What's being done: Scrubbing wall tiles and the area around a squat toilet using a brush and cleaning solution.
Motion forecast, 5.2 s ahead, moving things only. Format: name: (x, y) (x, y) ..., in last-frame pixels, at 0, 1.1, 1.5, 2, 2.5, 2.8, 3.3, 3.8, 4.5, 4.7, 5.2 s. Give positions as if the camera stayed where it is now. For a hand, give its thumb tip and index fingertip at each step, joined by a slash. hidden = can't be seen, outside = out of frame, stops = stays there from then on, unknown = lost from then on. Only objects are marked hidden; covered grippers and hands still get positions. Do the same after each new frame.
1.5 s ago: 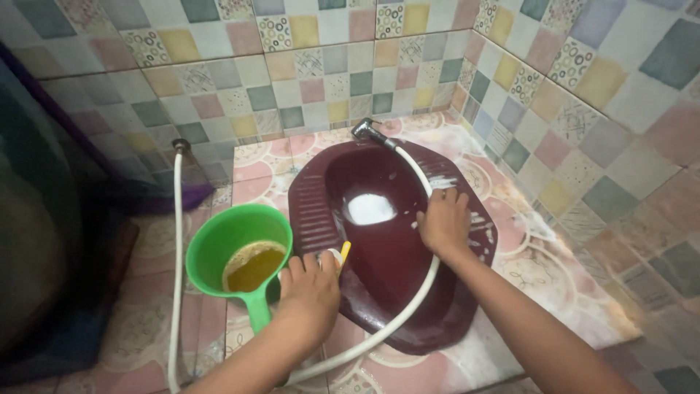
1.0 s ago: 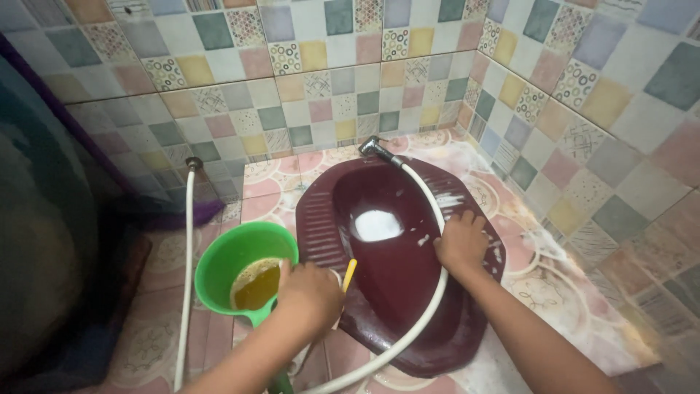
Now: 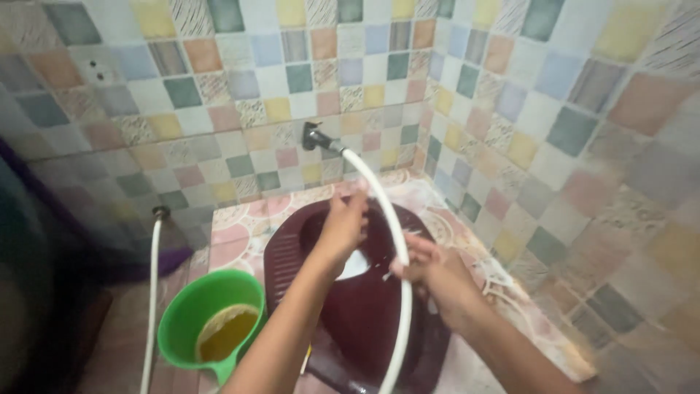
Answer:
black and chrome bidet sprayer with white hose: (322, 139) outside hidden hidden hidden hidden hidden hidden hidden hidden hidden
left hand: (367, 188)/(350, 192) (571, 243)/(597, 242) (688, 302)/outside outside (660, 310)/(661, 304) (599, 286)/(595, 274) (522, 249)/(527, 244) (468, 207)/(479, 205) (478, 210)/(486, 207) (488, 207)/(497, 198) (481, 208)/(497, 184)
right hand: (397, 272)/(395, 239) (619, 185)/(650, 209) unknown

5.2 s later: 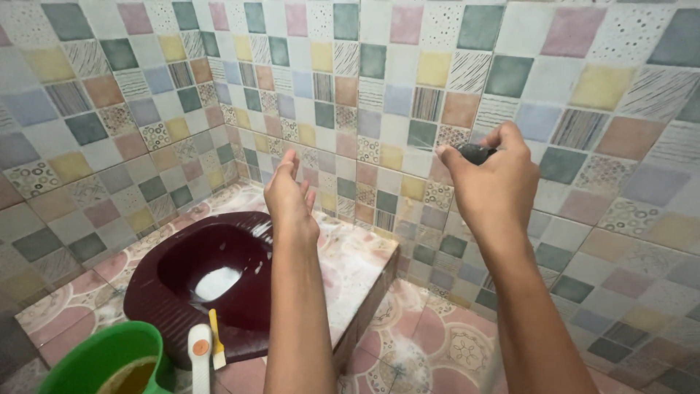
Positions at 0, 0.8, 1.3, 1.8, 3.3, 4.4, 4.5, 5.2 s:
black and chrome bidet sprayer with white hose: (475, 161) (575, 175) (611, 182) (622, 192) (492, 193) (391, 192) (382, 196) (388, 197)
left hand: (287, 164)/(292, 151) (301, 160)/(303, 146) (305, 160)/(306, 147) (310, 160)/(312, 148) (309, 163)/(309, 153) (328, 177)/(337, 173) (333, 181)/(344, 177) (324, 195)/(331, 197)
right hand: (443, 151)/(484, 157) (547, 148)/(583, 161) (587, 157)/(623, 165) (599, 171)/(640, 182) (466, 194)/(496, 193) (362, 190)/(387, 193) (358, 196)/(382, 201) (361, 196)/(387, 204)

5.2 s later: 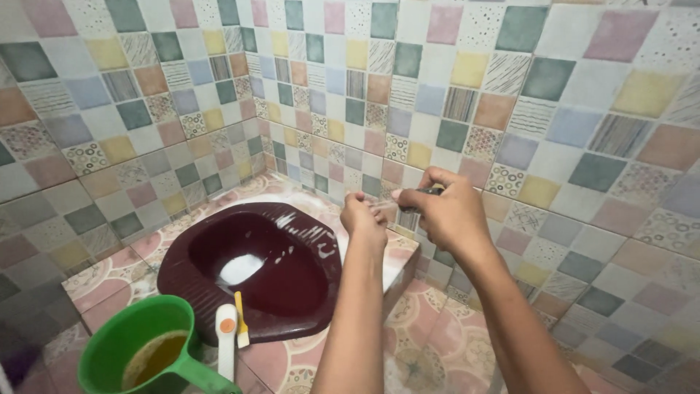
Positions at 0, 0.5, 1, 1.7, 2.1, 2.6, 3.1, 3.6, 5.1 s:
black and chrome bidet sprayer with white hose: (424, 197) (420, 199) (421, 203) (484, 228) (519, 222) (528, 236) (550, 279) (593, 301) (579, 302)
left hand: (354, 193)/(361, 196) (361, 194)/(361, 200) (359, 190)/(358, 202) (490, 203)/(517, 227) (517, 189)/(528, 218) (519, 203)/(539, 239) (542, 245)/(559, 283) (590, 267)/(600, 306) (574, 269)/(586, 308)
right hand: (397, 195)/(423, 204) (395, 202)/(419, 208) (400, 207)/(422, 211) (495, 181)/(504, 190) (518, 191)/(511, 196) (527, 221)/(519, 220) (590, 374)/(598, 381) outside outside

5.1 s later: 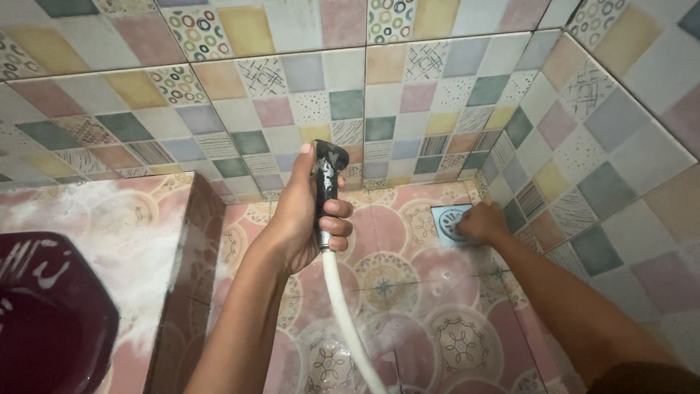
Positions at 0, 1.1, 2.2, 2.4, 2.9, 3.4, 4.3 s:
black and chrome bidet sprayer with white hose: (326, 182) (314, 189) (299, 213) (298, 212) (286, 223) (287, 256) (278, 249)
round light blue drain cover: (453, 223) (378, 219) (329, 234) stops
left hand: (305, 144)/(336, 184) (291, 153)/(323, 190) (281, 186)/(305, 211) (281, 188)/(303, 211) (311, 224)/(306, 225) (315, 254)/(310, 258) (290, 231)/(287, 253)
right hand: (455, 229)/(463, 226) (396, 197)/(399, 202) (355, 225)/(344, 213) (347, 231)/(344, 218) (346, 231)/(346, 231) (344, 239)/(343, 238) (457, 218)/(456, 199)

